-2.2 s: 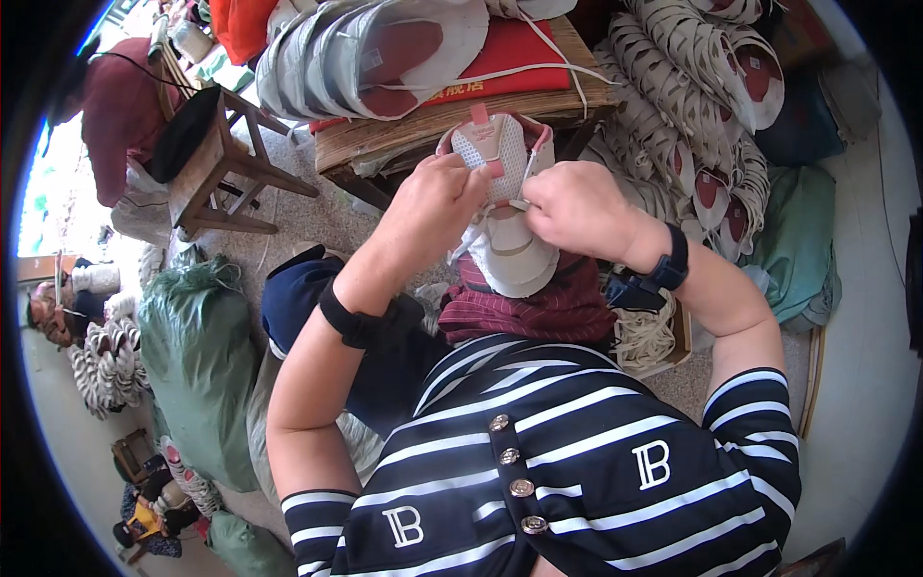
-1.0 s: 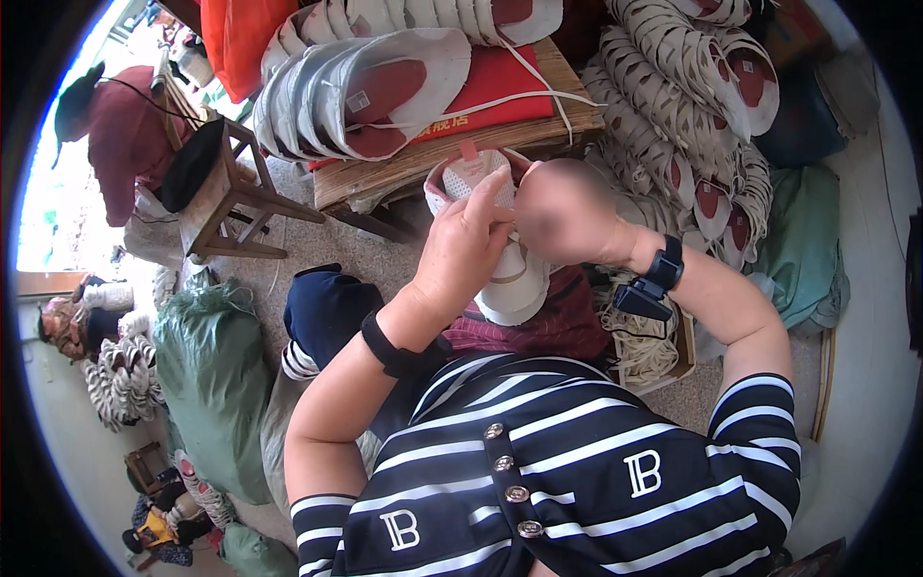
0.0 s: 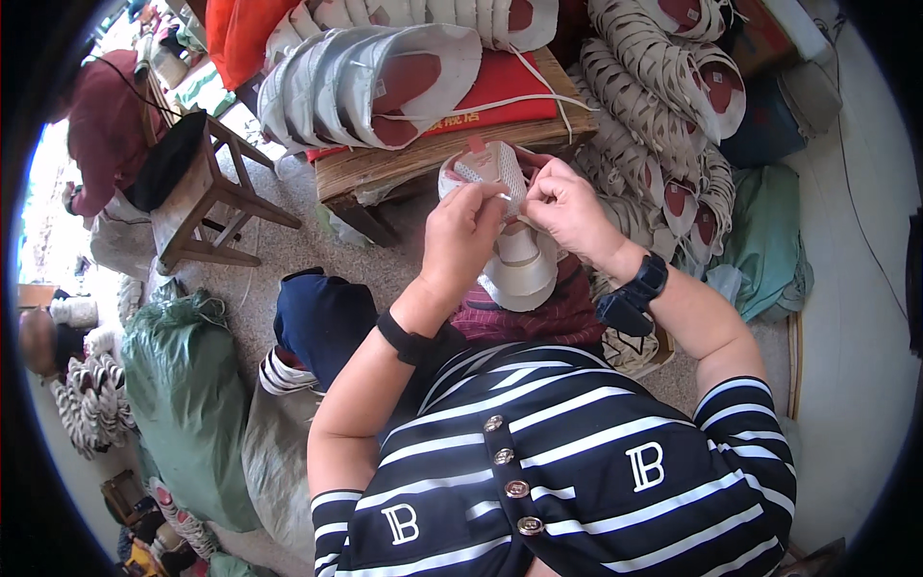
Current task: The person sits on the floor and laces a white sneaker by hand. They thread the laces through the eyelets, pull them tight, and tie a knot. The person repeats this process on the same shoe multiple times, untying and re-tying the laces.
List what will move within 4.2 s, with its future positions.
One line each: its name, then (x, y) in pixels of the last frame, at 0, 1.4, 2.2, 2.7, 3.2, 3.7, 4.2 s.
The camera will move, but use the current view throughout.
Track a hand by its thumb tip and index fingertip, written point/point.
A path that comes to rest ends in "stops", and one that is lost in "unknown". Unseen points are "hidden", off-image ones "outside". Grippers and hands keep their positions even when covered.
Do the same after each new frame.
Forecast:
white flat shoelace: (512, 219) (587, 149) (476, 231) (495, 198) (490, 147) (421, 206) (387, 166)
left hand: (496, 203)/(498, 191) (555, 253)/(567, 250) (387, 184)/(414, 192) (390, 41)/(438, 58) outside/(433, 0) (222, 156)/(239, 139) (183, 157)/(197, 138)
right hand: (520, 203)/(528, 202) outside (547, 258)/(545, 253) (532, 306)/(517, 286) (523, 254)/(519, 236) (526, 239)/(528, 229) (452, 173)/(435, 177)

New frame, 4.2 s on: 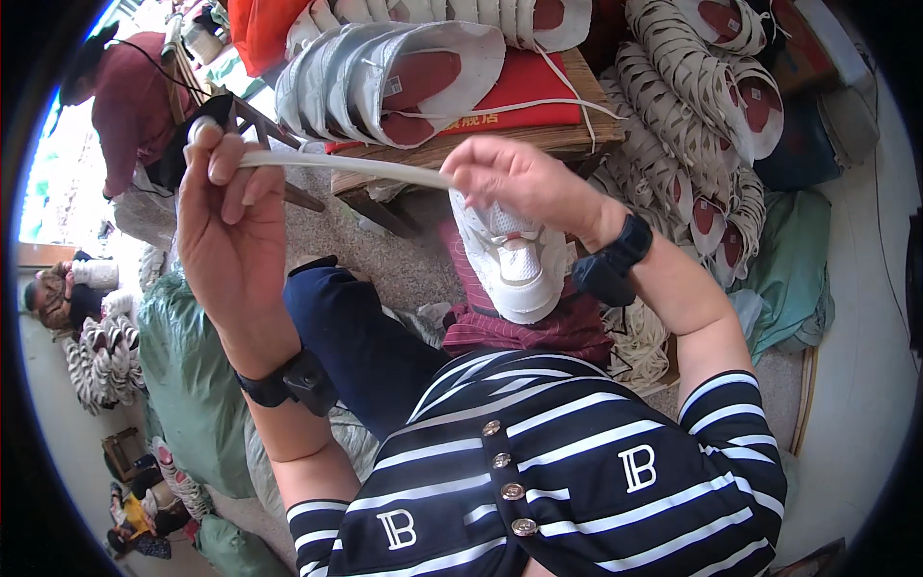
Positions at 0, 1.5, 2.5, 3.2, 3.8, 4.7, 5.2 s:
white flat shoelace: (389, 172) (506, 230) (521, 227) (510, 232) (502, 235) (522, 228) (522, 223)
left hand: (189, 159)/(201, 142) (450, 255)/(441, 240) (206, 248)/(209, 235) (442, 228)/(453, 222) (476, 242)/(468, 251) (485, 231)/(481, 221) (498, 213)/(494, 214)
right hand: (460, 179)/(445, 181) (658, 55)/(630, 42) (790, 216)/(785, 209) (548, 225)/(548, 232) (536, 233)/(540, 227) (595, 212)/(594, 196) (564, 223)/(558, 197)

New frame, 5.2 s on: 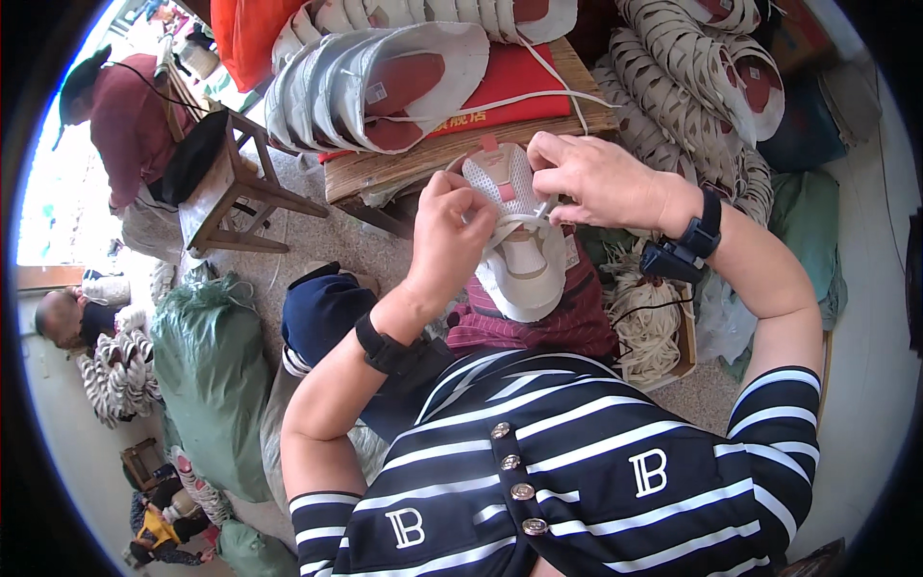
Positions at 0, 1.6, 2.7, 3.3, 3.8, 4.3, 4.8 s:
left hand: (491, 212)/(488, 213) (487, 156)/(484, 151) (197, 247)/(199, 246) (188, 245)/(186, 253) (407, 206)/(425, 198) (462, 231)/(481, 243) (469, 227)/(479, 249)
right hand: (559, 218)/(551, 192) (521, 191)/(506, 171) (774, 100)/(758, 88) (796, 122)/(785, 111) (557, 201)/(554, 214) (554, 210)/(556, 233) (543, 214)/(552, 211)

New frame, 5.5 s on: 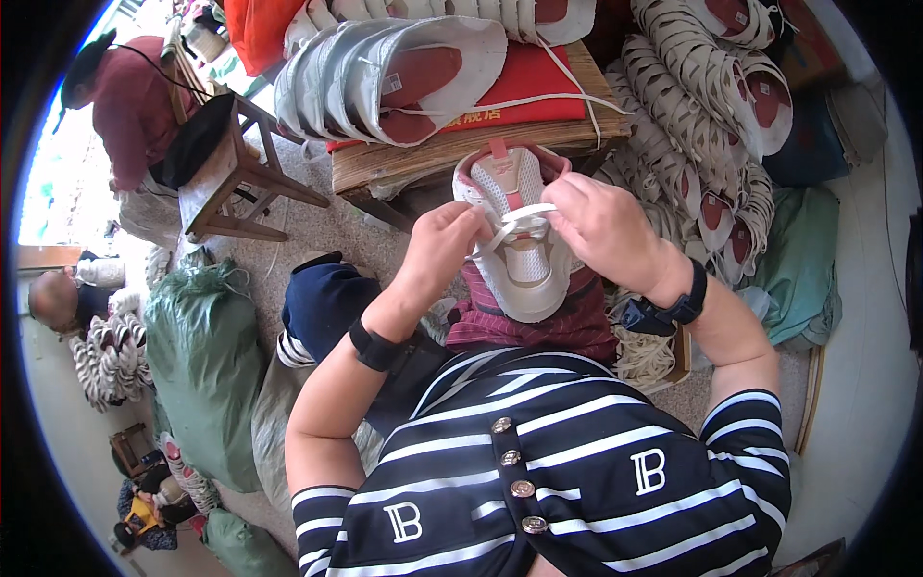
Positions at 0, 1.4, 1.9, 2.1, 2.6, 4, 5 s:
white flat shoelace: (519, 218) (532, 222) (511, 225) (516, 224) (513, 226) (500, 237) (534, 232)
left hand: (478, 213)/(486, 234) (509, 210)/(505, 206) (481, 197)/(503, 204) (496, 202)/(510, 198) (497, 197)/(514, 201) (456, 218)/(470, 205) (481, 207)/(476, 204)
right hand: (549, 213)/(554, 206) (537, 193)/(544, 193) (536, 193)/(536, 186) (541, 197)/(539, 190) (536, 200)/(532, 190) (453, 201)/(454, 190) (513, 403)/(507, 400)

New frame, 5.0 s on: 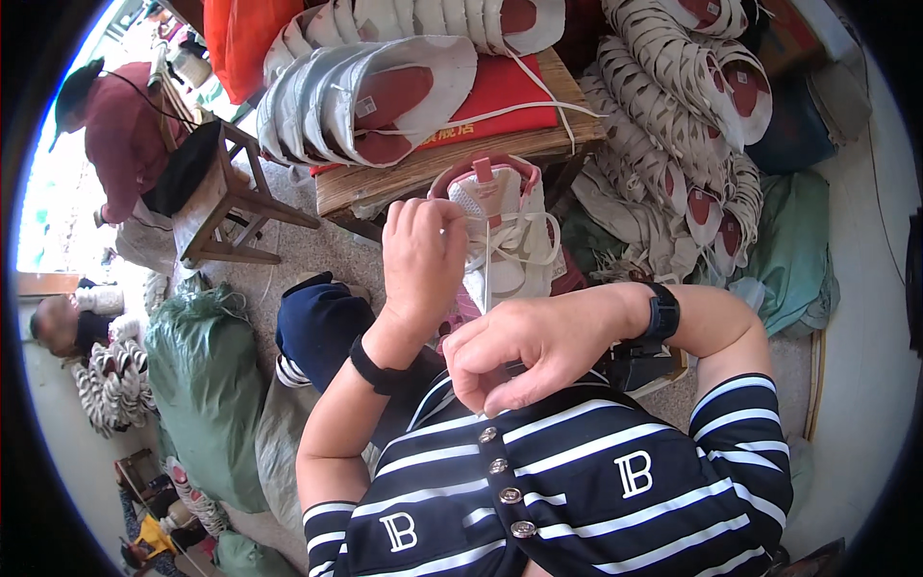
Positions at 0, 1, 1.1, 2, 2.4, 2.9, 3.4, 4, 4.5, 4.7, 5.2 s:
white flat shoelace: (508, 242) (500, 241) (500, 242) (498, 239) (495, 232) (493, 217) (491, 223) (490, 236) (488, 220) stops
left hand: (459, 221)/(453, 219) (476, 221)/(470, 213) (473, 222)/(467, 214) (456, 218)/(449, 208) (477, 253)/(463, 253) (270, 215)/(277, 209) (355, 213)/(372, 222) (470, 247)/(458, 241) (419, 220)/(429, 228) (299, 219)/(312, 241) (246, 243)/(257, 229)
right hand: (494, 410)/(489, 408) (523, 209)/(525, 201) (522, 210)/(526, 202) (546, 175)/(557, 184) (521, 194)/(534, 185) (666, 121)/(665, 120) (527, 196)/(529, 181) (520, 215)/(522, 197) (562, 156)/(552, 147) (558, 161)/(549, 158) (573, 182)/(564, 173)

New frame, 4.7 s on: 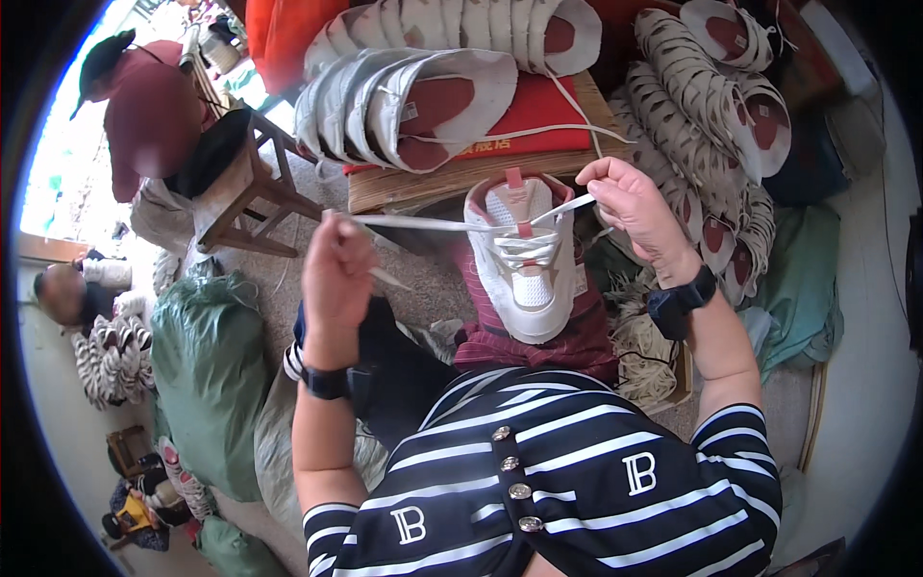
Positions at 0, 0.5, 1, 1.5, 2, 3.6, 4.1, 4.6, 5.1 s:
left hand: (332, 216)/(344, 240) (273, 235)/(286, 222) (245, 260)/(242, 241) (256, 268)/(255, 253) (472, 211)/(475, 198) (282, 235)/(294, 220) (266, 247)/(276, 235) (472, 241)/(484, 244) (472, 250)/(484, 260)
right hand: (589, 185)/(581, 181) (601, 205)/(593, 197) (627, 160)/(592, 163) (643, 211)/(637, 219) (545, 225)/(553, 212) (628, 250)/(624, 260) (730, 209)/(718, 193) (604, 210)/(596, 202) (568, 235)/(567, 242)

